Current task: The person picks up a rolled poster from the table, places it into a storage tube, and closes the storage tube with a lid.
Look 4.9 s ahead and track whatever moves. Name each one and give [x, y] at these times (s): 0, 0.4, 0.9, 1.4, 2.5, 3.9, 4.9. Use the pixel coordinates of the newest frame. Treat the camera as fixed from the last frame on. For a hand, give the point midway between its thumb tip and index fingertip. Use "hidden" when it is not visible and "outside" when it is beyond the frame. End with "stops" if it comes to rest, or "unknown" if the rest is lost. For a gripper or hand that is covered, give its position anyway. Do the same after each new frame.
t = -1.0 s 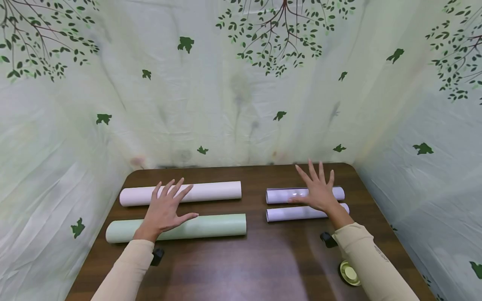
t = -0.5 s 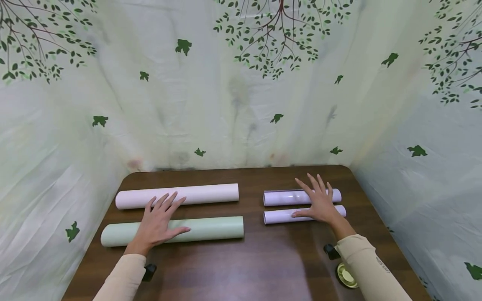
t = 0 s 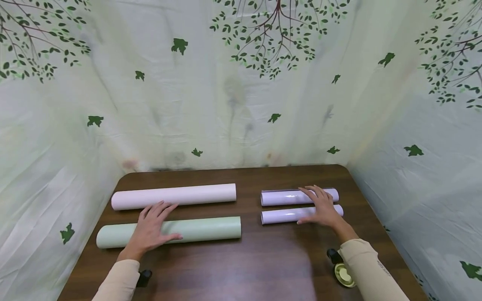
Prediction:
rolled glossy lavender-white poster: [302, 215] [302, 215] [302, 215] [301, 214] [303, 214] [308, 202] [309, 199]
left hand: [173, 221] [169, 224] [166, 230] [166, 231] [167, 231] [169, 231] [167, 225]
right hand: [291, 205] [294, 210] [296, 215] [296, 216] [295, 215] [300, 203] [301, 199]

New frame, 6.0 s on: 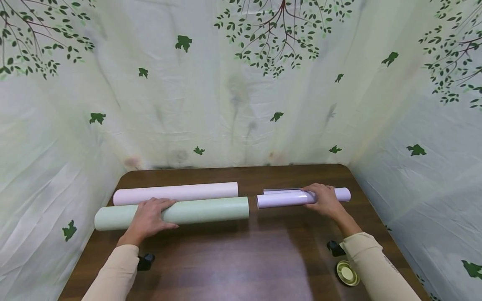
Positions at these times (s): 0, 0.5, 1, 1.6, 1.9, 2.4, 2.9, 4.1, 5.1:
rolled glossy lavender-white poster: [304, 197] [300, 198] [295, 199] [292, 200] [288, 201] [283, 201] [277, 202] [267, 204] [261, 206]
right hand: [296, 198] [293, 198] [288, 200] [284, 201] [281, 201] [277, 201] [272, 202] [261, 204] [252, 207]

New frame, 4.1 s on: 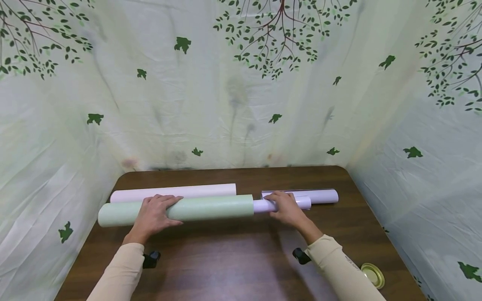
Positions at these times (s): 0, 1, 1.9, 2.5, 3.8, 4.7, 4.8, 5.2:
right hand: [259, 206] [250, 208] [248, 210] [256, 204] [282, 202] [276, 204] [275, 205] [271, 205]

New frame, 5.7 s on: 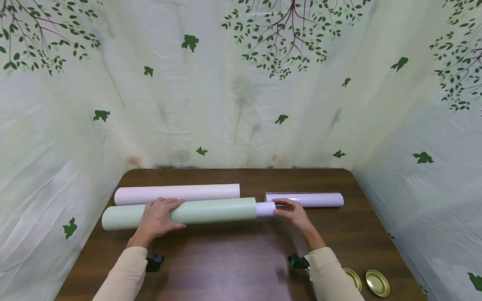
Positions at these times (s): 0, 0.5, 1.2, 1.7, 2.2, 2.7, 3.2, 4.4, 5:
right hand: [267, 206] [262, 206] [257, 206] [253, 207] [252, 207] [260, 207] [288, 209] [349, 244] [362, 269]

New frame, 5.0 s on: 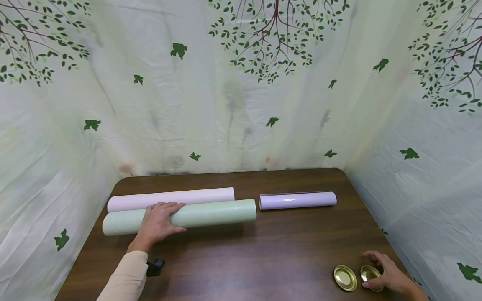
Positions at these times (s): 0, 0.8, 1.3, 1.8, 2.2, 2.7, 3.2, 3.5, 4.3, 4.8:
round gold metal lid: [372, 278] [371, 270] [367, 265] [360, 257] [351, 249] [335, 239] [317, 223] [309, 217] [289, 207] [277, 205]
right hand: [356, 267] [359, 268] [356, 263] [349, 256] [339, 248] [323, 237] [306, 224] [298, 219] [278, 209] [267, 206]

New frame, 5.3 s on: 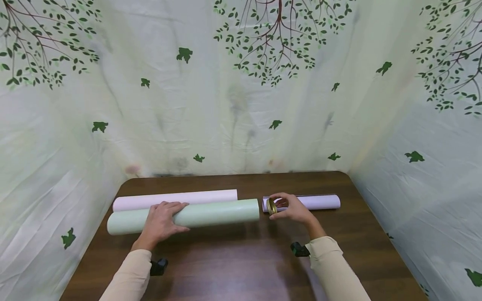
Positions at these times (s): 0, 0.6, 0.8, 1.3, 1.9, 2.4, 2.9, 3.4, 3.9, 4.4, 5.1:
round gold metal lid: [272, 207] [265, 207] [264, 207] [262, 206] [261, 208] [262, 208] [262, 209] [262, 209] [260, 212] stops
right hand: [263, 207] [257, 208] [256, 207] [254, 207] [253, 208] [254, 208] [253, 209] [253, 209] [251, 212] stops

